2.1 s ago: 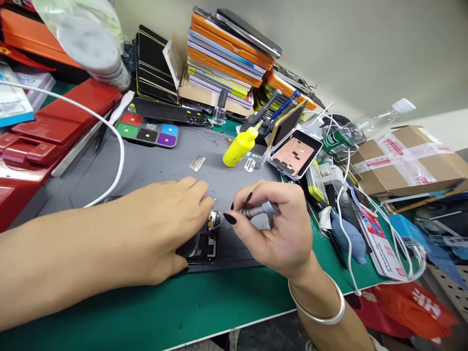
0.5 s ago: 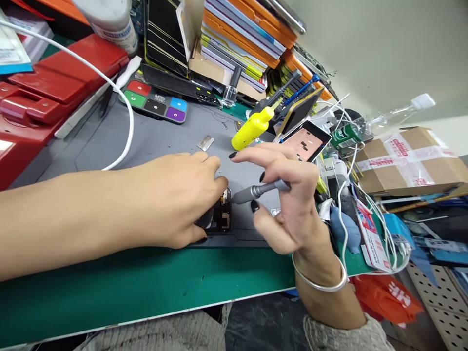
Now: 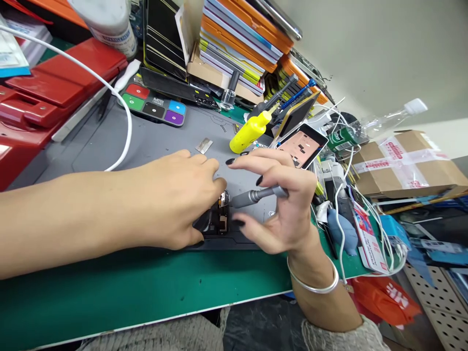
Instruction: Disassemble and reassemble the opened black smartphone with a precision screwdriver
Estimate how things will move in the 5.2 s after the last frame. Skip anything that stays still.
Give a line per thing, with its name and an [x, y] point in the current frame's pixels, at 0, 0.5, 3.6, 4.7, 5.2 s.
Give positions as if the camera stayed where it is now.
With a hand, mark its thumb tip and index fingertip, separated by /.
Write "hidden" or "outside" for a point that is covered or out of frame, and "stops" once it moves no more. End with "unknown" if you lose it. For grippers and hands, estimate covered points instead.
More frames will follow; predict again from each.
grey precision screwdriver: [253, 197] [256, 195] [223, 175] stops
opened black smartphone: [192, 220] [193, 216] [167, 219] stops
left hand: [198, 226]/[204, 200] [213, 221]/[209, 196] [196, 161]/[190, 165] stops

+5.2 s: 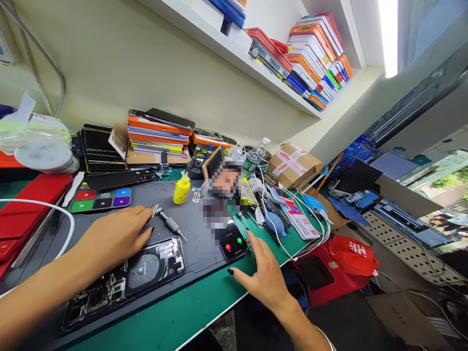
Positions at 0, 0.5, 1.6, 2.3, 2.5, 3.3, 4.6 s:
grey precision screwdriver: [171, 223] [171, 223] [171, 223] [169, 209] [169, 210] [203, 226] [198, 241]
opened black smartphone: [127, 282] [127, 282] [127, 282] [127, 282] [127, 282] [137, 277] [139, 282]
smartphone with lit call screen: [227, 230] [218, 222] [209, 208] stops
left hand: [146, 226]/[145, 227] [147, 225]/[144, 227] [146, 225]/[147, 224] [130, 216]/[138, 220] [130, 214]/[135, 220] [162, 233]/[161, 240] [166, 274]/[159, 255]
right hand: [234, 263]/[244, 230] [222, 241]/[236, 216] [233, 226]/[238, 212] [171, 214]/[168, 205] [169, 213]/[164, 205] [198, 224]/[202, 214] [183, 240]/[189, 246]

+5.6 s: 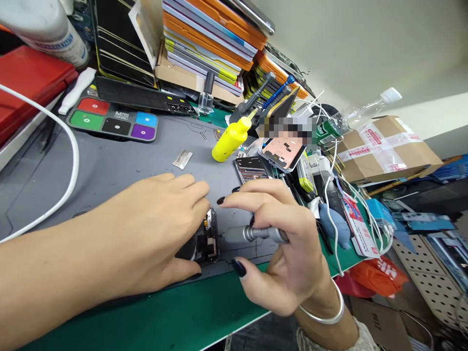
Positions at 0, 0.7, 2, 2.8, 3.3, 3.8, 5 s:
grey precision screwdriver: [252, 234] [250, 231] [253, 212] [251, 214] [247, 225] [252, 243] [299, 189]
opened black smartphone: [162, 249] [162, 246] [149, 244] [149, 245] [148, 243] [151, 245] [151, 248]
left hand: [194, 252]/[189, 230] [192, 252]/[188, 233] [192, 251]/[207, 225] [193, 250]/[212, 223] [192, 251]/[210, 226] [196, 251]/[207, 232] [213, 232]/[213, 239]
right hand: [249, 250]/[254, 236] [236, 237]/[260, 231] [248, 217]/[267, 207] [245, 218]/[265, 214] [240, 224]/[250, 223] [251, 253]/[265, 249] [296, 179]/[322, 187]

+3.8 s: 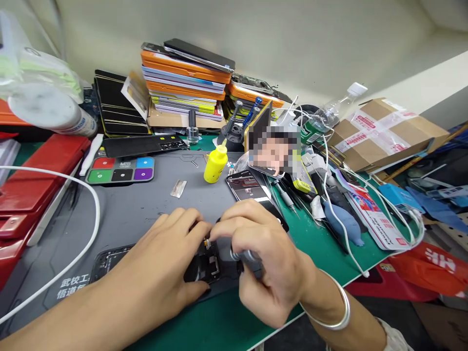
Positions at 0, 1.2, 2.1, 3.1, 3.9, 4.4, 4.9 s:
grey precision screwdriver: [241, 255] [283, 201] [326, 195] [319, 194] stops
opened black smartphone: [159, 272] [161, 277] [170, 277] [168, 278] [174, 289] [175, 289] [175, 281]
left hand: [198, 272]/[207, 251] [210, 251]/[212, 258] [207, 248]/[208, 255] [207, 250]/[210, 256] [217, 249]/[212, 259] [217, 251]/[212, 257] [214, 253]/[216, 255]
right hand: [237, 266]/[235, 260] [264, 192]/[285, 195] [308, 185]/[331, 191] [299, 185]/[324, 194] stops

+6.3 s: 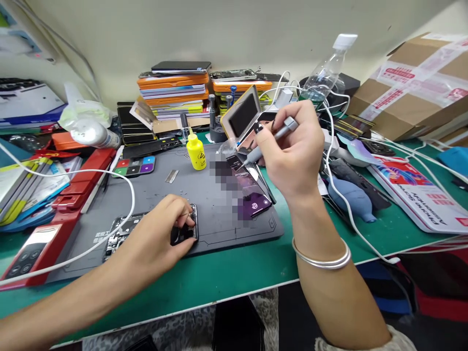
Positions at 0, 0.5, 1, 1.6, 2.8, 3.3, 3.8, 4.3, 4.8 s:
grey precision screwdriver: [265, 146] [256, 150] [254, 153] [225, 161] [190, 176] [186, 179] [179, 176] [179, 172] [187, 167]
left hand: [191, 229]/[179, 229] [188, 218]/[184, 220] [180, 208]/[176, 210] [182, 216]/[173, 218] [169, 242]/[171, 209] [167, 242]/[178, 222] [167, 241]/[176, 225] [174, 252]/[183, 214] [171, 249]/[183, 215]
right hand: [256, 128]/[274, 129] [248, 135]/[263, 136] [248, 138]/[260, 139] [221, 159]/[229, 157] [195, 178]/[203, 174] [186, 189]/[189, 181] [187, 183]/[186, 174] [188, 170]/[188, 161] [193, 168]/[205, 157]

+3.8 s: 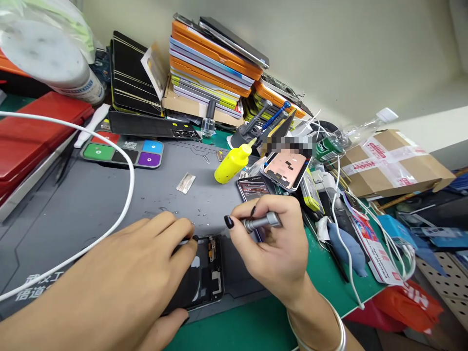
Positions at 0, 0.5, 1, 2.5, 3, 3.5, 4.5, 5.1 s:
grey precision screwdriver: [250, 224] [235, 207] [271, 218] [351, 295] [323, 261] [325, 264] [330, 272] [330, 272]
opened black smartphone: [154, 284] [146, 285] [142, 287] hidden hidden [167, 273] [162, 288] [162, 288]
metal tweezers: hidden hidden hidden hidden hidden [287, 208] [235, 291] [234, 284]
left hand: [169, 291]/[188, 266] [170, 301]/[197, 248] [165, 296]/[195, 247] unknown
right hand: [232, 219]/[252, 218] [226, 194]/[237, 186] [252, 204]/[279, 198] [355, 297]/[347, 301] [325, 261]/[316, 261] [290, 204]/[293, 201] [243, 287]/[245, 299] [242, 279]/[244, 291]

